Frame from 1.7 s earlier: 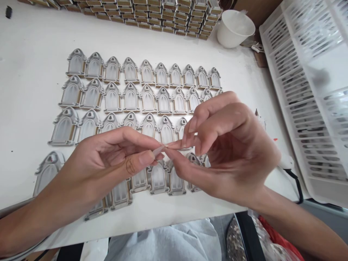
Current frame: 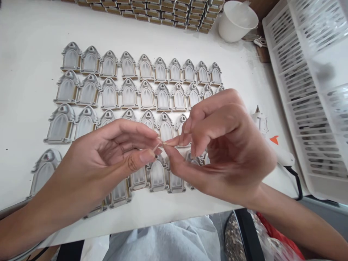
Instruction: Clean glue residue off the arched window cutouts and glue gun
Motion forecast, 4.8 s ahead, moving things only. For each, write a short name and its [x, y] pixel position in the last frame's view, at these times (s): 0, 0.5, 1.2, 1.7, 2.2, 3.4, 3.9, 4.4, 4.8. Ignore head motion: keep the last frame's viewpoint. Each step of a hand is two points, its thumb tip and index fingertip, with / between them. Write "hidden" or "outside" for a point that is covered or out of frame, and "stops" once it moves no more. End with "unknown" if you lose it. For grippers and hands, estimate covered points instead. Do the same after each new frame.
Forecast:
small translucent plastic piece: [157, 146] [156, 145] [151, 147] [154, 145] [155, 146] [149, 146] [152, 149] stops
left hand: [157, 151]/[155, 140] [150, 149]/[151, 137] [152, 146]/[151, 136] [156, 152]/[157, 140] [155, 157]/[158, 140] [147, 145]/[149, 134] [148, 149]/[156, 137] [154, 151]/[162, 145] [158, 151]/[161, 137]
right hand: [169, 144]/[192, 158] [173, 143]/[194, 160] [160, 139]/[163, 136] [167, 133]/[162, 137] [171, 131]/[162, 142] [165, 134]/[162, 138] [168, 133]/[161, 143] [171, 135]/[156, 145] [173, 135]/[160, 146]

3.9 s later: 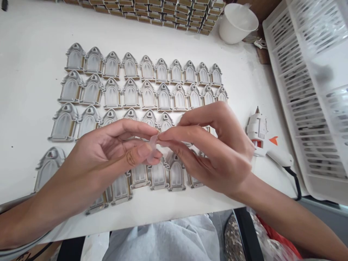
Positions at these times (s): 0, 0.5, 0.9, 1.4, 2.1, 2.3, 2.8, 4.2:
small translucent plastic piece: [153, 147] [155, 147] [155, 147] [149, 140] [155, 143] [155, 145] [157, 146] [159, 145]
left hand: [150, 147]/[158, 135] [155, 150]/[163, 144] [159, 149]/[163, 136] [149, 151]/[155, 134] [150, 151]/[162, 140] [152, 152]/[164, 141] [152, 156]/[159, 141] [152, 151]/[151, 151]
right hand: [170, 132]/[162, 141] [172, 134]/[157, 144] [174, 134]/[161, 144] [160, 143]/[156, 138] [159, 144]/[158, 141] [162, 144]/[161, 144] [163, 145]/[162, 147] [169, 151]/[209, 150]

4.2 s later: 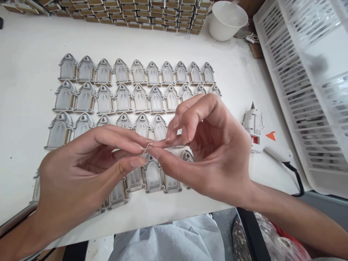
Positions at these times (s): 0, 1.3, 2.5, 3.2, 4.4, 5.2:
left hand: [143, 155]/[139, 156] [150, 162]/[156, 144] [149, 156]/[152, 141] [145, 158]/[153, 142] [145, 161]/[149, 148] [147, 158]/[151, 144]
right hand: [156, 154]/[191, 153] [155, 161]/[188, 148] [157, 158]/[190, 150] [127, 174]/[168, 120] [154, 156]/[190, 147] [145, 162]/[185, 143]

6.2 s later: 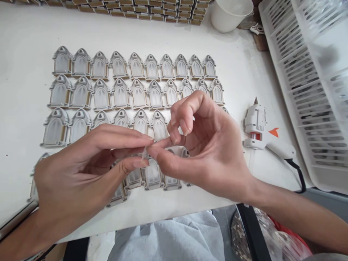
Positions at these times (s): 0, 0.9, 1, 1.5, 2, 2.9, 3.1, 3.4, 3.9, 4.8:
small translucent plastic piece: [145, 152] [144, 151] [144, 150] [134, 137] [143, 140] [139, 149] [139, 148] [137, 142] stops
left hand: [144, 157]/[147, 144] [143, 157]/[147, 144] [142, 156]/[145, 141] [135, 141]/[130, 125] [141, 138]/[136, 132] [123, 133]/[125, 118] [120, 133]/[123, 125] [120, 142]/[133, 154] [126, 147]/[137, 159] [133, 137]/[140, 132]
right hand: [151, 151]/[190, 135] [140, 157]/[191, 136] [140, 156]/[191, 134] [143, 148]/[166, 128] [147, 145]/[148, 143] [158, 149]/[141, 149] [147, 147]/[146, 150] [130, 158]/[144, 137] [142, 150]/[129, 145] [132, 169]/[132, 160]

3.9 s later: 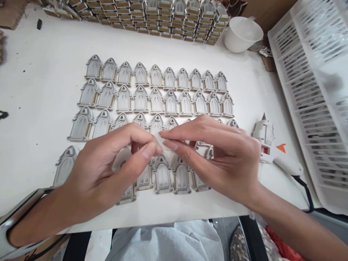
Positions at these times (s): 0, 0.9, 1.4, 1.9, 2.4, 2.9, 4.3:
small translucent plastic piece: [160, 141] [160, 143] [162, 141] [162, 145] [160, 148] [159, 151] hidden
left hand: [151, 146]/[159, 157] [156, 138]/[165, 134] [152, 144]/[175, 136] [145, 154]/[169, 142] [154, 150]/[164, 149] [151, 143]/[164, 147] [147, 155]/[171, 138]
right hand: [166, 149]/[156, 144] [153, 166]/[154, 157] [156, 159]/[152, 155] [160, 158]/[155, 157] [156, 162]/[153, 161] [157, 162]/[156, 159] [163, 151]/[159, 154]

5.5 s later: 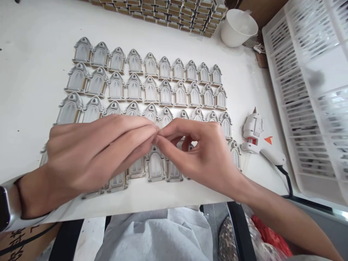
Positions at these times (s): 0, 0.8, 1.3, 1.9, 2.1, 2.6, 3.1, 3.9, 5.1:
small translucent plastic piece: [158, 130] [158, 125] [156, 125] [155, 125] [155, 126] [154, 127] [150, 129] [149, 135] hidden
left hand: [147, 137]/[148, 122] [143, 132]/[150, 126] [147, 132]/[153, 130] [146, 138]/[147, 132] [144, 134]/[149, 127] [145, 127]/[163, 120] [144, 122]/[148, 130] [148, 128]/[146, 138] [142, 155]/[158, 152]
right hand: [156, 140]/[152, 146] [153, 143]/[153, 140] [151, 144]/[154, 140] [152, 143]/[153, 141] [156, 137]/[153, 141] [159, 132]/[154, 136] [146, 137]/[163, 131] [152, 135]/[155, 130] [156, 147]/[158, 150]

